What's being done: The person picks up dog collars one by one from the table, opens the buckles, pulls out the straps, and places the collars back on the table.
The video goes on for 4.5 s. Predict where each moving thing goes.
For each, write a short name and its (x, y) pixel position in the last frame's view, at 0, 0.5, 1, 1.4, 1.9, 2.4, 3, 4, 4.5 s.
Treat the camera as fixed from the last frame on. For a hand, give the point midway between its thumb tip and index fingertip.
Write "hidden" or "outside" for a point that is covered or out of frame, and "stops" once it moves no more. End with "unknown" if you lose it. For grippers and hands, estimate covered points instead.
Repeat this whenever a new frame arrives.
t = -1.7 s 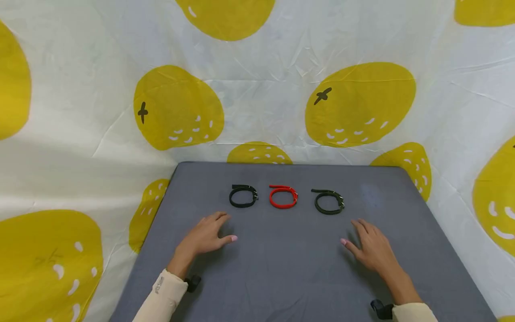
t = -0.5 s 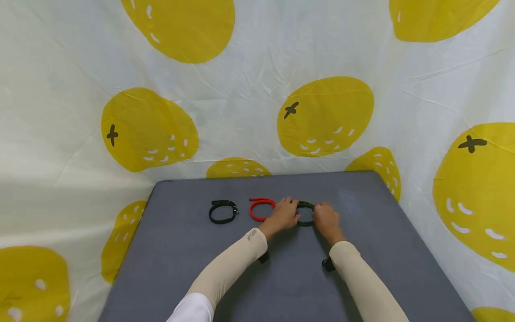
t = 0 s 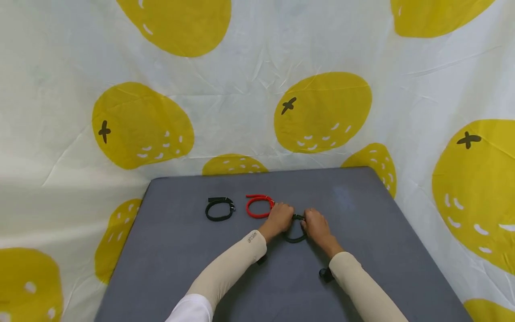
dark green dog collar: (295, 228) (286, 232) (272, 244) (267, 247) (269, 244) (267, 243) (265, 244) (260, 244) (257, 245)
left hand: (295, 219) (289, 222) (277, 237) (278, 242) (276, 242) (276, 246) (274, 247) (269, 246) (270, 250)
right hand: (309, 223) (298, 223) (283, 240) (279, 244) (284, 243) (280, 248) (284, 249) (284, 246) (277, 250)

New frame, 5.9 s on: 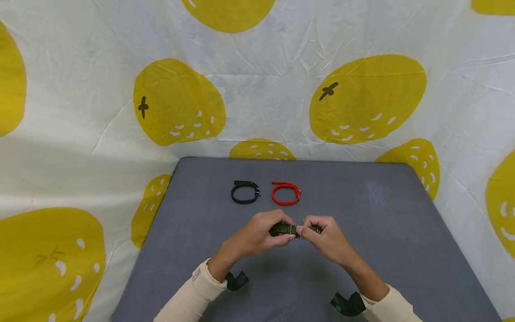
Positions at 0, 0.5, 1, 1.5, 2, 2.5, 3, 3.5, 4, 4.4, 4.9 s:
left hand: (299, 236) (296, 234) (293, 230) (292, 227) (295, 228) (295, 237) (295, 233) (295, 236) (294, 238) (294, 230) (301, 231)
right hand: (310, 236) (309, 234) (307, 218) (304, 220) (300, 224) (300, 230) (308, 226) (309, 221) (306, 224) (308, 226) (307, 239)

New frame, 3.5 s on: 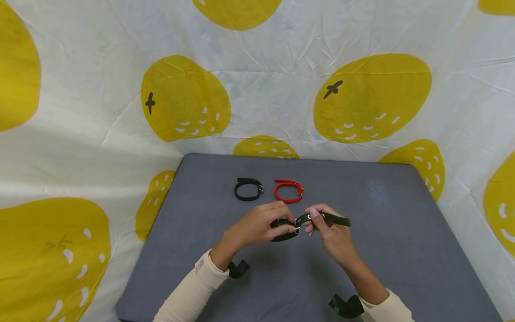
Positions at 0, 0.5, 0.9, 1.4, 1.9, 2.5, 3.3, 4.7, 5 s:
dark green dog collar: (293, 227) (288, 230) (287, 222) (286, 220) (284, 221) stops
left hand: (298, 230) (298, 232) (298, 223) (305, 224) (308, 234) (307, 235) (305, 233) (300, 229) (300, 230)
right hand: (312, 215) (309, 217) (312, 220) (311, 232) (311, 231) (320, 235) (314, 233) (315, 229) (307, 230)

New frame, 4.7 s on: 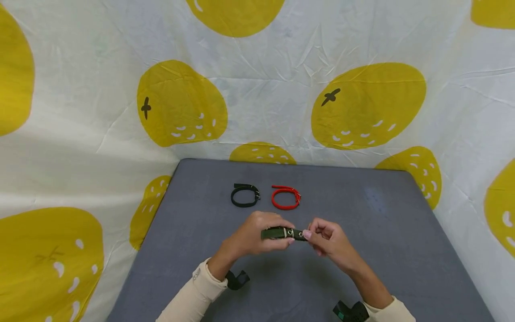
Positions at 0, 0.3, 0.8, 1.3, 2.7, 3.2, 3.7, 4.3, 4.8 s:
dark green dog collar: (285, 234) (283, 235) (285, 237) (288, 239) (291, 232) (294, 229) (295, 229) (299, 226) (302, 236)
left hand: (299, 239) (298, 240) (298, 242) (299, 242) (300, 236) (298, 232) (293, 226) (275, 220) (248, 211)
right hand: (314, 239) (306, 240) (312, 242) (306, 242) (309, 237) (317, 232) (323, 229) (340, 223) (351, 218)

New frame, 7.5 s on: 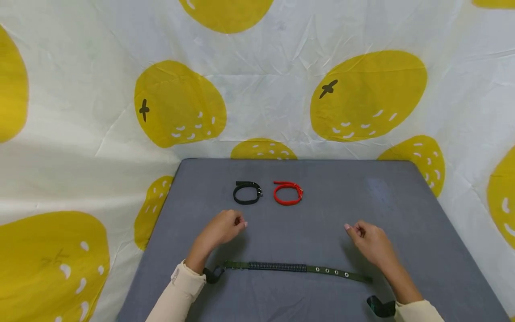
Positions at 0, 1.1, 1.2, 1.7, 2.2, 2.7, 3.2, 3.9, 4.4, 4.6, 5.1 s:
red dog collar: (288, 193) (290, 200) (289, 202) (289, 204) (295, 213) (293, 223) (287, 236) (281, 243) (284, 245) stops
left hand: (250, 229) (289, 194) (287, 196) (287, 196) (295, 205) (293, 217) (299, 233) (294, 246) (295, 245) (295, 247) (295, 251)
right hand: (355, 233) (304, 199) (304, 200) (305, 199) (311, 205) (311, 225) (299, 240) (297, 249) (303, 250) stops

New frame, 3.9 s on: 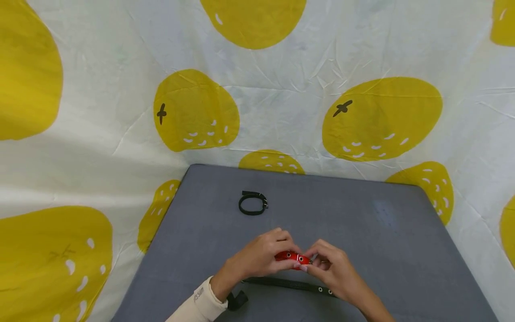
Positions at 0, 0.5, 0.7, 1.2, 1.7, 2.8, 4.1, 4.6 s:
right hand: (308, 266) (313, 267) (313, 266) (313, 269) (315, 270) (321, 264) (319, 269) (325, 262)

